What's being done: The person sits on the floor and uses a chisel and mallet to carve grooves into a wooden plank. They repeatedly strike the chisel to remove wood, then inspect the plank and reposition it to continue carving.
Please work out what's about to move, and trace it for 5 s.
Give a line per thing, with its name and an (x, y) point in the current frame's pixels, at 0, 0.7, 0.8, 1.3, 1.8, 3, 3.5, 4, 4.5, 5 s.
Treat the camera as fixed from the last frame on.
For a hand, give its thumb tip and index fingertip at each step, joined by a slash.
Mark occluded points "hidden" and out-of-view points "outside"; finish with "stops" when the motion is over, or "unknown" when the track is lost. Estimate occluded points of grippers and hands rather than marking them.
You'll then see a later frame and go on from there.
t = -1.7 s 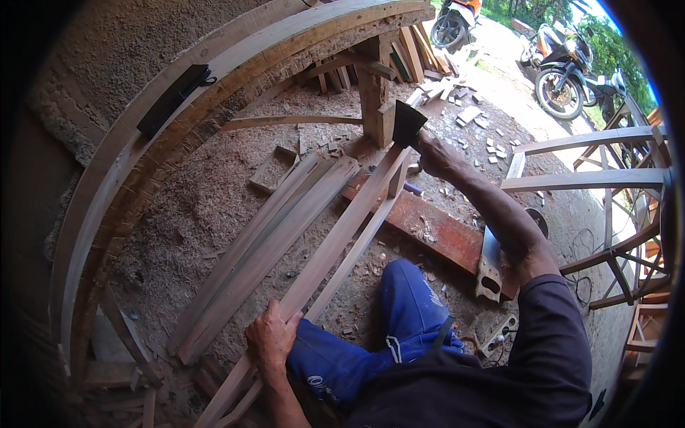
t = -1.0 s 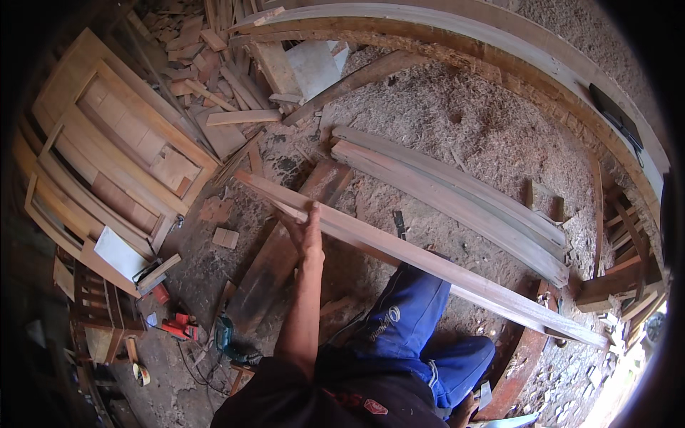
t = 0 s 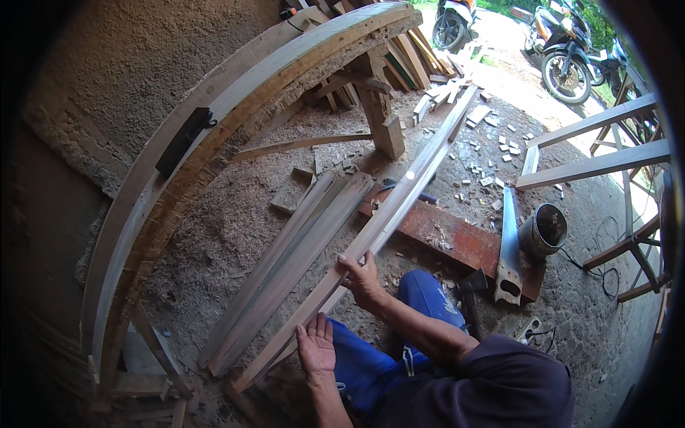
long rectangular wooden frame: (369, 244) (390, 252) (388, 264) (378, 261) (385, 262) (419, 149) (457, 45) (534, 40) (568, 88) (631, 112)
left hand: (291, 331)/(303, 318) (311, 337)/(292, 326) (320, 337)/(297, 326) (317, 329)/(261, 340) (309, 337)/(263, 335) (173, 274)/(173, 268) outside unknown
right hand: (341, 258)/(353, 248) (451, 173)/(434, 173) (466, 166)/(448, 167) (466, 160)/(446, 159) (464, 164)/(446, 164) (487, 85)/(474, 89) (392, 129)/(425, 79) (530, 25)/outside unknown

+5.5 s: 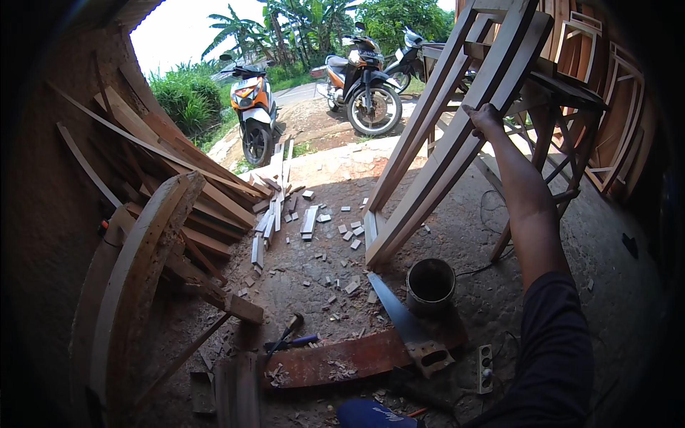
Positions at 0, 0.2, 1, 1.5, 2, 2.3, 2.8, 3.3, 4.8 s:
long rectangular wooden frame: (460, 107) (469, 121) (398, 199) stops
pair of long mortised wooden rails: (248, 394) (248, 394) (248, 394) (248, 394) outside outside outside outside outside
left hand: outside/(190, 427) outside outside outside outside outside outside outside outside
right hand: (462, 109)/(479, 115) (484, 107)/(509, 103) outside/(352, 419) (356, 416)/(350, 411) (360, 413)/(355, 407) (358, 414)/(354, 409) outside/(311, 420) (325, 406)/(334, 402) (303, 411)/(323, 380)

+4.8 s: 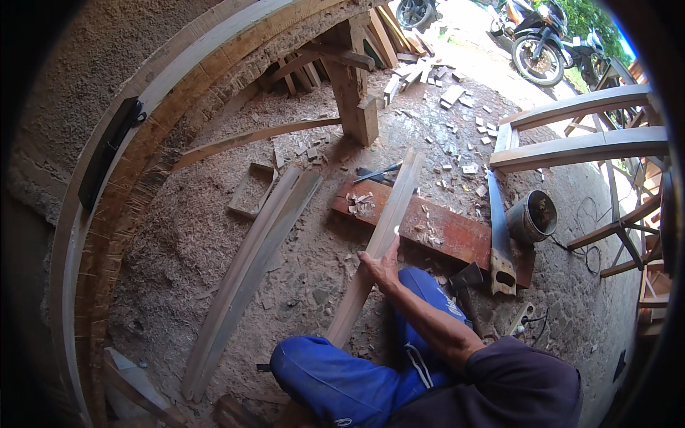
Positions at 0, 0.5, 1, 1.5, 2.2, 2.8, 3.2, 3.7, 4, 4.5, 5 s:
pair of long mortised wooden rails: (362, 284) (357, 291) (353, 293) (360, 300) (368, 296) (395, 262) (389, 274) (381, 282) (386, 274) (397, 248) (403, 245)
left hand: (295, 379)/(288, 370) (295, 378)/(288, 369) (297, 377)/(289, 368) (297, 371)/(289, 362) (275, 333)/(265, 323) (406, 256)/(389, 237) (403, 262)/(388, 240) (401, 267)/(384, 246) (402, 262)/(385, 244) (407, 250)/(391, 237) (410, 249)/(394, 239)
right hand: (361, 256)/(399, 235) (363, 254)/(375, 253) (366, 261)/(385, 256) (368, 272)/(390, 273) (437, 240)/(442, 234) (453, 228)/(457, 226) (451, 233)/(455, 231) (450, 233)/(453, 231) (449, 230)/(454, 230) (451, 222)/(456, 223) (460, 228)/(461, 228)

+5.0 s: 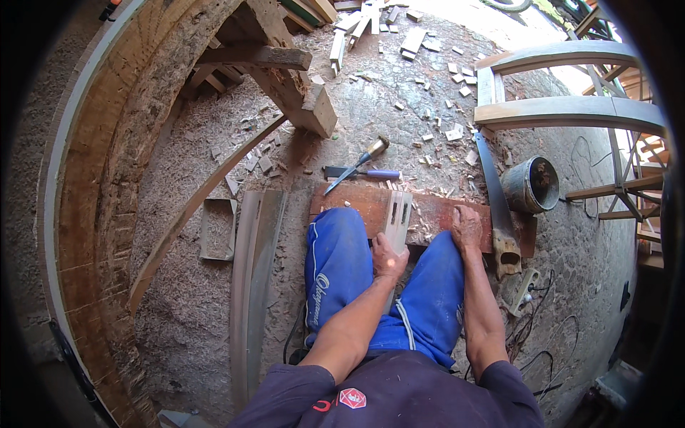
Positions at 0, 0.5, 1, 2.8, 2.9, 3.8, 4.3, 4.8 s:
pair of long mortised wooden rails: (395, 241) (393, 235) (389, 256) stops
short tenoned wooden pieces: (337, 48) (337, 48) (337, 48) (352, 36) (349, 39) (400, 209) (346, 231) (273, 232)
short tenoned wooden pieces: hidden hidden hidden (326, 42) (326, 50) (388, 129) stops
left hand: (404, 246)/(384, 239) (405, 241)/(380, 226) (350, 107)/(334, 103) (337, 52)/(330, 52) (335, 54)/(330, 59) (320, 189)/(329, 189) (323, 213)/(348, 197) (283, 231)/(279, 205)
right hand: (455, 211)/(456, 208) (448, 205)/(452, 200) (445, 204)/(449, 195) (445, 215)/(446, 211) (446, 215)/(447, 210) (443, 201)/(437, 190) (384, 287)/(385, 271) (439, 253)/(442, 243)

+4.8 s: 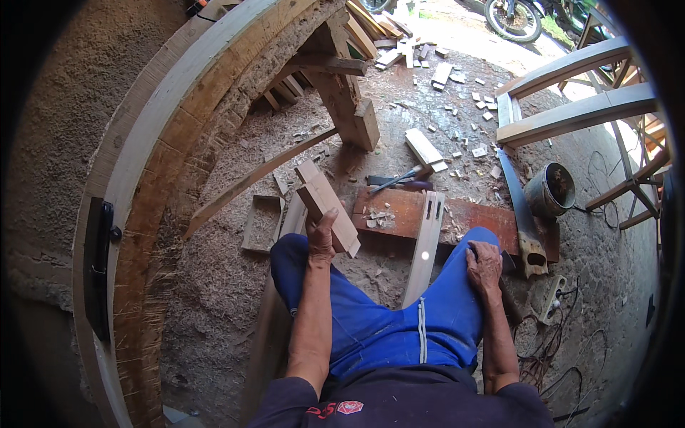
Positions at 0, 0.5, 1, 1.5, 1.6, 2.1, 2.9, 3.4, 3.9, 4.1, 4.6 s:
short tenoned wooden pieces: (326, 209) (332, 220) (346, 225) (366, 216) (366, 216) (360, 208) (359, 204) (357, 193) (358, 197) (350, 197) (352, 196)
wooden-handled chisel: (401, 178) (401, 180) (398, 160) stops
handsaw with wooden handle: (521, 209) (521, 209) (521, 209) (521, 209) (521, 209) (521, 211) (520, 197) (428, 243) (431, 237) (425, 235) (419, 232)
left hand: (334, 212)/(331, 194) (328, 223)/(334, 206) (347, 237)/(347, 220) (368, 245)/(352, 211) (369, 241)/(356, 213) (358, 213)/(357, 188) (360, 218)/(343, 194) (365, 194)/(351, 187) (371, 207)/(348, 193) (361, 215)/(345, 200) (379, 210)/(353, 190)
right hand: (471, 251)/(473, 242) (414, 184)/(424, 194) (423, 193)/(422, 182) (428, 192)/(430, 183) (435, 189)/(437, 179) (519, 269)/(529, 251) (522, 291)/(539, 262) (453, 297)/(461, 269) (457, 291)/(467, 263) (454, 291)/(463, 263) (446, 289)/(453, 260)

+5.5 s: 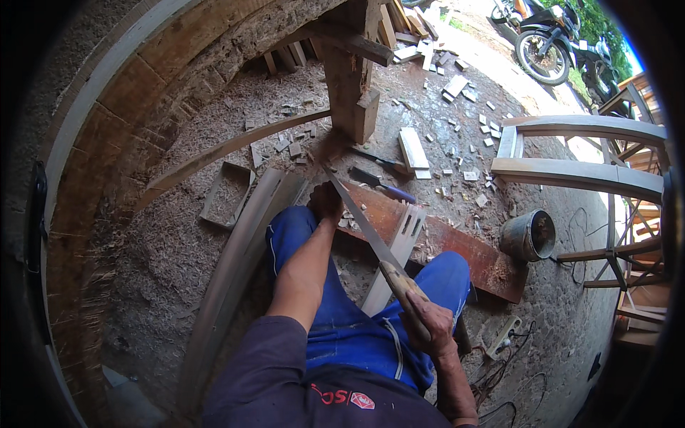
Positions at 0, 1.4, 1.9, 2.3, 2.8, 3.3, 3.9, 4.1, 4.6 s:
short tenoned wooden pieces: (319, 195) (375, 208) stops
handsaw with wooden handle: (377, 244) (440, 264) (436, 239) (439, 262) (443, 278) (442, 278) (438, 267) (420, 207) (424, 208)
left hand: (333, 189)/(332, 194) (412, 200)/(408, 196) stops
right hand: (404, 314)/(411, 292) (436, 342)/(455, 323) (434, 314)/(451, 294) (442, 338)/(460, 318) (441, 354)/(460, 333) (440, 358)/(458, 337) (440, 343)/(455, 323) (425, 265)/(435, 243) (429, 269)/(439, 247)

